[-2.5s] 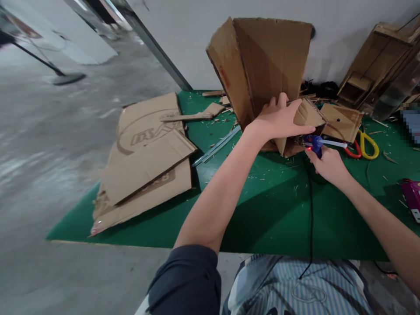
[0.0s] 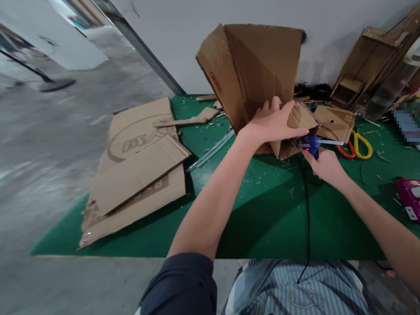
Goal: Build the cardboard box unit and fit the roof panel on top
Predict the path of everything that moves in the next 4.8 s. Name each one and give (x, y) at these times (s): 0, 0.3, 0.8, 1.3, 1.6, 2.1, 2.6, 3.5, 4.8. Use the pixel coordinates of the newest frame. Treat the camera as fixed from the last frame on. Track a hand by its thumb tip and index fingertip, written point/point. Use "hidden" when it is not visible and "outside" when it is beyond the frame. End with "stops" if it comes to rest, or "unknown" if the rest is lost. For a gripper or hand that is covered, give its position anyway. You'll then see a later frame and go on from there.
small cardboard box: (297, 127) (297, 127) (297, 127) (298, 128) (297, 127) (297, 128) (297, 127) (297, 127) (307, 99)
blue hot glue gun: (312, 145) (311, 146) (308, 146) (307, 145) (307, 145) (312, 145) (315, 144) (311, 147) (375, 132)
left hand: (310, 134)/(295, 102) (310, 134)/(295, 103) (309, 134)/(294, 103) (309, 133)/(295, 103) (309, 133)/(294, 104) (309, 134)/(295, 104) (309, 133)/(295, 103) (310, 135)/(295, 104) (295, 102)/(269, 63)
right hand: (303, 151)/(310, 158) (302, 152)/(310, 159) (299, 152)/(304, 158) (298, 151)/(304, 158) (299, 151)/(305, 159) (303, 151)/(310, 161) (305, 150)/(310, 159) (301, 153)/(308, 161) (355, 129)/(356, 127)

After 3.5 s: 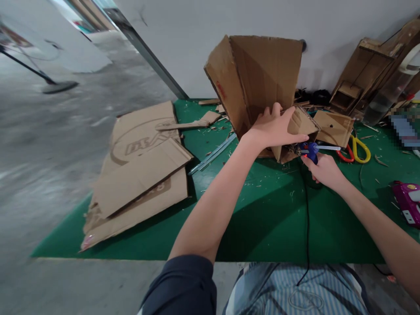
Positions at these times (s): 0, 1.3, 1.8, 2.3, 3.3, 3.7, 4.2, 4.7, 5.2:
small cardboard box: (297, 132) (307, 106) (289, 124) (289, 141) (297, 144) (291, 150) (294, 156) (292, 151) (283, 136)
blue hot glue gun: (310, 151) (372, 138) (351, 140) (350, 139) (357, 137) (351, 141) (356, 144) (355, 144) (324, 161)
left hand: (309, 140)/(295, 110) (295, 109)/(271, 72) (272, 139)/(284, 130) (283, 175)/(283, 153) (278, 169)/(271, 130) (270, 169)/(269, 124) (274, 193)/(271, 119) (280, 185)/(258, 114) (287, 169)/(259, 116)
right hand: (301, 157)/(308, 165) (353, 134)/(354, 132) (334, 140)/(340, 137) (328, 147)/(333, 137) (331, 144)/(342, 135) (332, 144)/(333, 135) (337, 145)/(326, 147) (336, 147)/(326, 149) (310, 169)/(315, 170)

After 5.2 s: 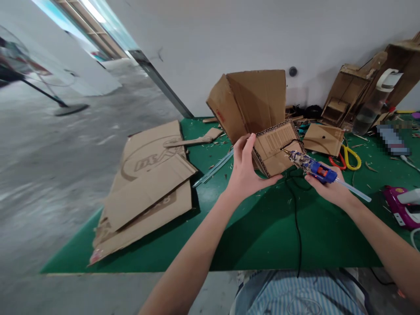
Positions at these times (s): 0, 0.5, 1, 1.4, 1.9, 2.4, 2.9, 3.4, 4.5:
left hand: (282, 178)/(255, 134) (281, 179)/(255, 134) (281, 180)/(255, 135) (281, 179)/(255, 135) (281, 180)/(256, 136) (280, 180)/(255, 136) (281, 181)/(256, 137) (281, 180)/(256, 136) (281, 177)/(260, 144)

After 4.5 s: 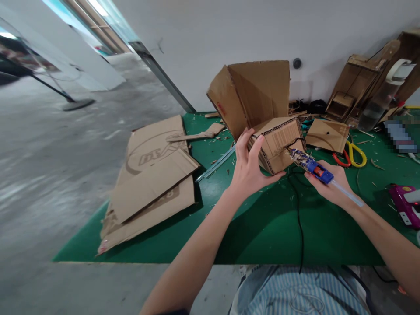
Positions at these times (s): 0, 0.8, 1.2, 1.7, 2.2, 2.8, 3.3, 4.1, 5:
small cardboard box: (279, 145) (279, 146) (278, 141) (276, 143) (275, 142) (288, 153) (280, 148) (279, 145) (279, 140)
blue hot glue gun: (313, 166) (327, 167) (387, 154) (356, 146) (357, 154) (373, 166) stops
left hand: (284, 173)/(263, 138) (286, 174)/(263, 133) (282, 166)/(255, 130) (282, 166)/(257, 133) (282, 164)/(256, 133) (282, 172)/(262, 134) (279, 165)/(258, 132) (280, 163)/(257, 132) (274, 141)/(257, 121)
right hand: (306, 173)/(312, 174) (312, 170)/(319, 170) (341, 157)/(341, 154) (355, 154)/(364, 147) (352, 157)/(366, 157) (314, 168)/(321, 140) (324, 157)/(321, 157) (327, 167)/(320, 162) (302, 211)/(285, 206)

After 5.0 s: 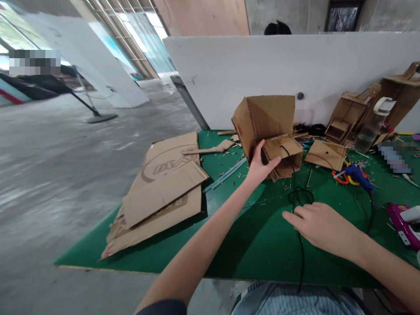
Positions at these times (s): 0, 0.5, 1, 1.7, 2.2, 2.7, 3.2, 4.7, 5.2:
black cord: (299, 198) (299, 198) (298, 200) (301, 200) (302, 200) (302, 200) (307, 209) (308, 207) (294, 207)
left hand: (279, 157)/(265, 140) (285, 175)/(292, 168) (287, 174)/(290, 174) (286, 173)/(289, 173) (283, 175)/(286, 174) (284, 178)/(287, 172) (309, 202)/(313, 181) (267, 203)/(265, 206) (271, 165)/(269, 167)
right hand: (303, 223)/(286, 218) (304, 220)/(287, 216) (309, 191)/(292, 181) (322, 149)/(322, 153) (341, 143)/(341, 145) (331, 191)/(333, 195) outside/(366, 306) (307, 196)/(310, 192) (300, 193)/(295, 177)

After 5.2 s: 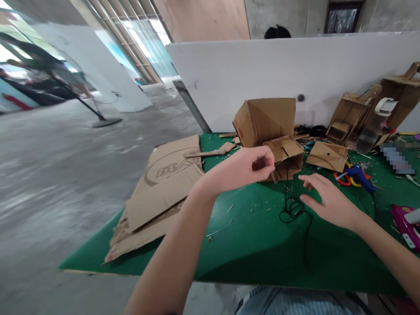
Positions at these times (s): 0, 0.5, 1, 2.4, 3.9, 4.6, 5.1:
small cardboard box: (285, 158) (285, 158) (285, 158) (285, 158) (292, 164) (294, 166) (304, 153)
black cord: (295, 210) (298, 210) (306, 197) stops
left hand: (272, 168)/(270, 170) (283, 146)/(289, 150) (297, 145)/(292, 147) (247, 130)/(251, 127) (293, 180)/(288, 137) (294, 184)/(284, 137) (297, 178)/(288, 120)
right hand: (301, 195)/(296, 180) (300, 197)/(308, 199) (299, 176)/(296, 164) (300, 119)/(303, 121) (319, 114)/(314, 106) (321, 112)/(318, 108) (331, 105)/(333, 105)

